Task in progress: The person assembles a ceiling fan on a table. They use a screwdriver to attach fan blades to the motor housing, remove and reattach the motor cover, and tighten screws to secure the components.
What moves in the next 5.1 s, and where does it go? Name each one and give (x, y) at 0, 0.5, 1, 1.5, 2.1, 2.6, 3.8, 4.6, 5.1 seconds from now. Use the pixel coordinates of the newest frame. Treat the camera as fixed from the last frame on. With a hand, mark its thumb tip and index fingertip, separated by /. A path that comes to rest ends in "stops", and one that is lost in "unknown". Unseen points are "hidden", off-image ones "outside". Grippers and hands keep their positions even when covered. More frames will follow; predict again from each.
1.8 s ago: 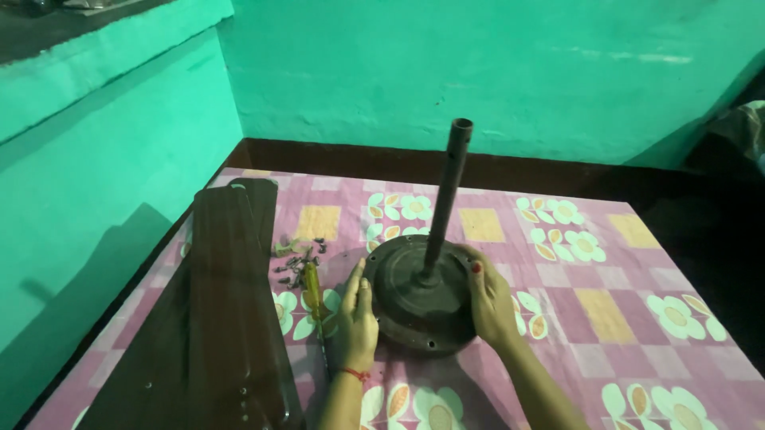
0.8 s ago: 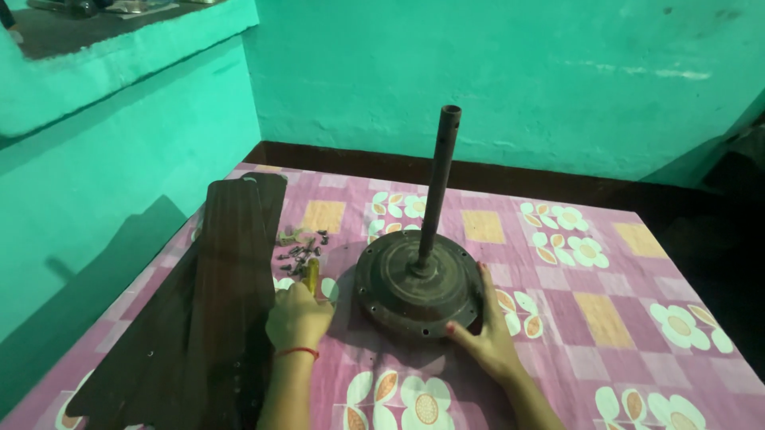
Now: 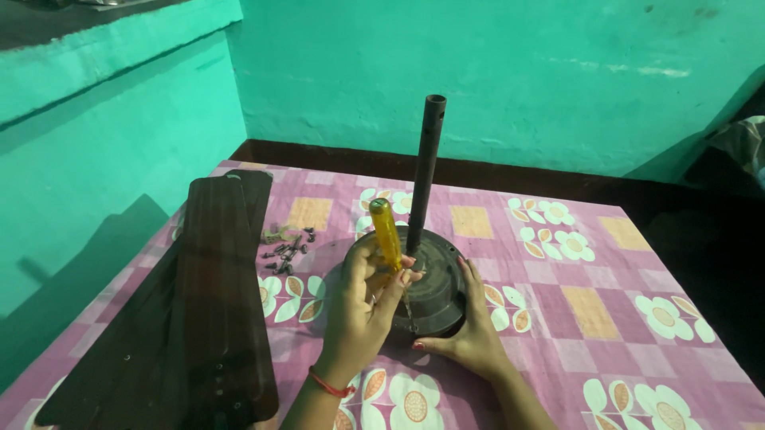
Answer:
yellow-handled screwdriver: (392, 254) (399, 263) (418, 278) (411, 277) (419, 261) (462, 252) (253, 289) (286, 328) (286, 328)
left hand: (402, 276)/(391, 238) (411, 279)/(383, 218) (437, 292)/(436, 224) (425, 288)/(407, 230) (440, 235)/(433, 245) (475, 230)/(462, 266) (258, 263)/(240, 255) (267, 285)/(270, 291) (282, 279)/(283, 290)
right hand: (415, 349)/(463, 259) (414, 351)/(461, 260) (414, 352)/(465, 260) (416, 348)/(474, 256) (418, 347)/(481, 255) (419, 354)/(470, 265) (334, 267)/(329, 250) (287, 272)/(284, 272) (276, 269)/(283, 265)

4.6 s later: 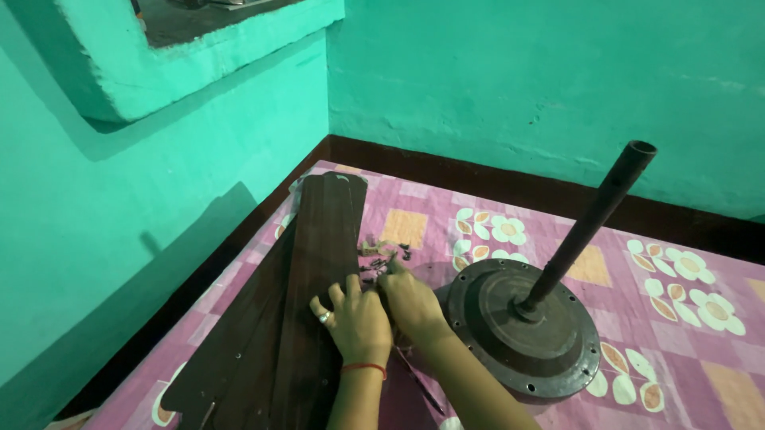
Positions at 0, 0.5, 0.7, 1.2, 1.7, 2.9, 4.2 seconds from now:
small dark screw: hidden hidden hidden hidden (560, 399) (546, 397) (527, 339)
left hand: (372, 301)/(373, 306) (389, 297)/(387, 309) (408, 323)/(395, 313) (411, 318)/(401, 306) (553, 402)/(552, 399) (541, 402)/(537, 397) (520, 353)/(530, 331)
right hand: (390, 289)/(385, 287) (395, 291)/(400, 288) (424, 302)/(424, 288) (641, 377)/(641, 364) (624, 372)/(619, 364) (625, 370)/(621, 361) (532, 361)/(542, 341)

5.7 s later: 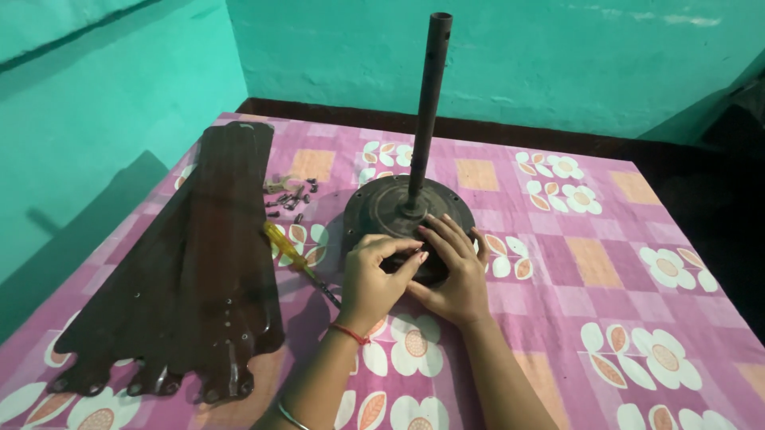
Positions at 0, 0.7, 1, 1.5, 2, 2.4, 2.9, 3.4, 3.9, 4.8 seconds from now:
yellow-handled screwdriver: (299, 260) (299, 260) (299, 260) (299, 260) (299, 260) (299, 260) (299, 260) (302, 260) (344, 203) (422, 167)
small dark screw: (424, 251) (422, 259) (422, 260) (422, 261) (422, 262) (419, 262) (414, 266) stops
left hand: (421, 256)/(417, 242) (418, 265)/(415, 251) (419, 266)/(417, 255) (417, 267)/(417, 255) (417, 265)/(417, 260) (414, 266)/(416, 259) (353, 231)/(348, 227) (301, 231)/(269, 233) (344, 194)/(266, 146) (450, 181)/(434, 108)
right hand: (403, 278)/(421, 228) (405, 277)/(424, 226) (405, 277)/(424, 226) (405, 280)/(424, 227) (405, 280)/(423, 226) (404, 281)/(423, 227) (398, 287)/(425, 227) (423, 278)/(422, 255) (417, 277)/(417, 264) (413, 280)/(419, 268)

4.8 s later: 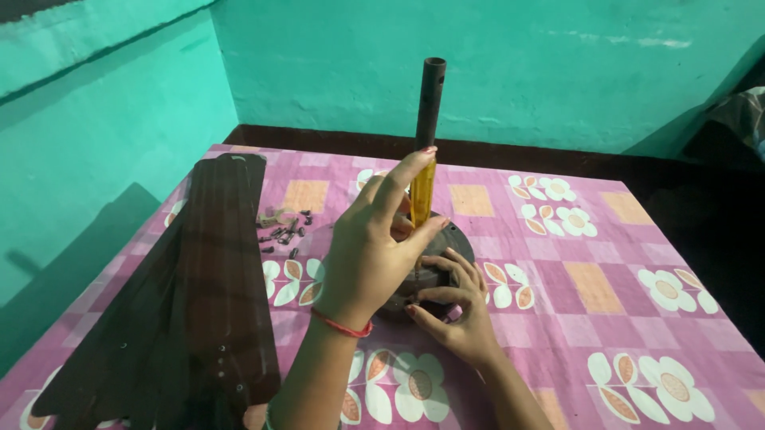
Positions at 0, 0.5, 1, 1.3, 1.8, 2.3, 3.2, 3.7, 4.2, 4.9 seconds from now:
yellow-handled screwdriver: (420, 220) (410, 242) (437, 308) (440, 330) (460, 319) (462, 339) (487, 336) (479, 316) (483, 307) (485, 317)
left hand: (446, 221)/(427, 152) (449, 232)/(433, 158) (454, 226)/(446, 158) (444, 226)/(432, 157) (449, 220)/(441, 151) (450, 228)/(436, 155) (462, 225)/(450, 153) (449, 212)/(442, 140) (453, 216)/(441, 149) (458, 211)/(462, 148)

